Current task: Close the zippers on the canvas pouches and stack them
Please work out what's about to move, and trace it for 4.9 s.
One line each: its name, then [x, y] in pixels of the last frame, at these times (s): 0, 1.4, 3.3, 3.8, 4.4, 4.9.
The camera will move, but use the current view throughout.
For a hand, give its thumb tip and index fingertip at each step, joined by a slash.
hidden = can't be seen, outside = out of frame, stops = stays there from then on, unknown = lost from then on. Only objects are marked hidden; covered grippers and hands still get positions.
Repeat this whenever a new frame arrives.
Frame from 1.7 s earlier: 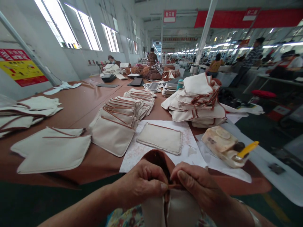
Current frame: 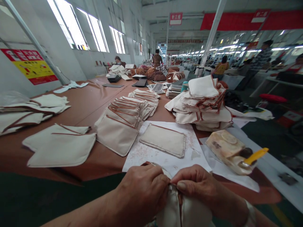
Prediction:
cream canvas pouch with brown trim: [180, 207] [174, 213] [205, 86] stops
cream canvas pouch with brown trim: [164, 139] [164, 139] [164, 139] [164, 139] [167, 144] [157, 200]
left hand: [164, 186]/[167, 192] [180, 203]/[167, 206] [169, 142]/[172, 136] [180, 137]/[179, 130] [174, 136]/[177, 138] [160, 186]/[163, 184]
right hand: [178, 187]/[170, 190] [182, 205]/[185, 207] [202, 98]/[201, 100] [193, 137]/[191, 138] [192, 145]/[192, 142] [170, 187]/[167, 184]

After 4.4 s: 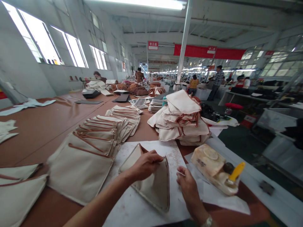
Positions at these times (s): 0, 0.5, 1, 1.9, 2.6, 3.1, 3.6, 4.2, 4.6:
cream canvas pouch with brown trim: [149, 178] outside hidden outside outside outside outside outside outside
left hand: [156, 166]/[160, 168] outside unknown
right hand: [178, 173]/[178, 167] outside unknown

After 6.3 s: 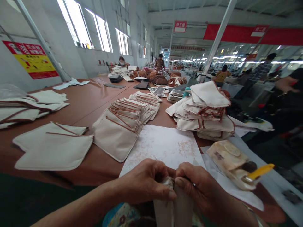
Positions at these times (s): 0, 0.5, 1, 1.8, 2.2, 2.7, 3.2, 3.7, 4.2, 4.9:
cream canvas pouch with brown trim: [171, 205] [178, 208] [179, 209] [173, 204] [173, 210] [182, 214] [179, 210] [182, 210] [181, 215] [180, 209]
left hand: [180, 208]/[164, 193] [182, 196]/[175, 195] [178, 189]/[175, 197] [177, 178]/[176, 189] [188, 191]/[177, 202] [183, 193]/[173, 199] [177, 168]/[180, 195] [187, 196]/[187, 199] [187, 199]/[186, 202] [187, 200]/[194, 206]
right hand: [176, 180]/[180, 191] [179, 180]/[183, 193] [179, 189]/[183, 187] [186, 191]/[180, 193] [188, 200]/[184, 195] [180, 190]/[190, 203] [187, 188]/[190, 199] [197, 178]/[192, 175] [192, 196]/[183, 198] [204, 196]/[196, 189]

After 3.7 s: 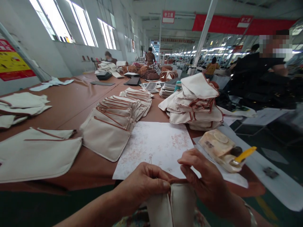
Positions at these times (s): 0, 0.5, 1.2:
left hand: [175, 188]/[176, 191] [175, 192]/[176, 194] [173, 193]/[181, 198]
right hand: [185, 170]/[180, 167] [181, 188]/[172, 190] [191, 186]/[183, 181]

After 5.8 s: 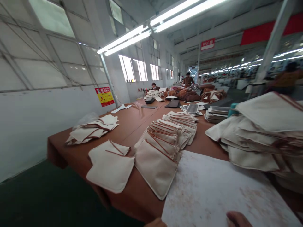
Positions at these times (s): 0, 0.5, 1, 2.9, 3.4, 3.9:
bundle of cream canvas pouches: [179, 123] [179, 123] [179, 123] [176, 107] [172, 79] [191, 134]
left hand: outside [184, 155]/[183, 156] unknown

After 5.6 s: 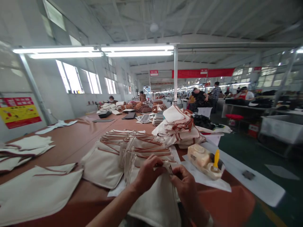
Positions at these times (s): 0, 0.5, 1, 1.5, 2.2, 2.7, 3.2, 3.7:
cream canvas pouch with brown trim: [156, 197] [150, 192] [154, 189] [150, 181] [148, 169] [150, 171] [151, 176] [149, 174]
left hand: [164, 170]/[161, 169] [155, 182]/[155, 179] [156, 181]/[151, 177] [155, 167]/[156, 174] [150, 162]/[151, 166] [151, 162]/[152, 167] [151, 165]/[152, 170] [152, 158]/[147, 171]

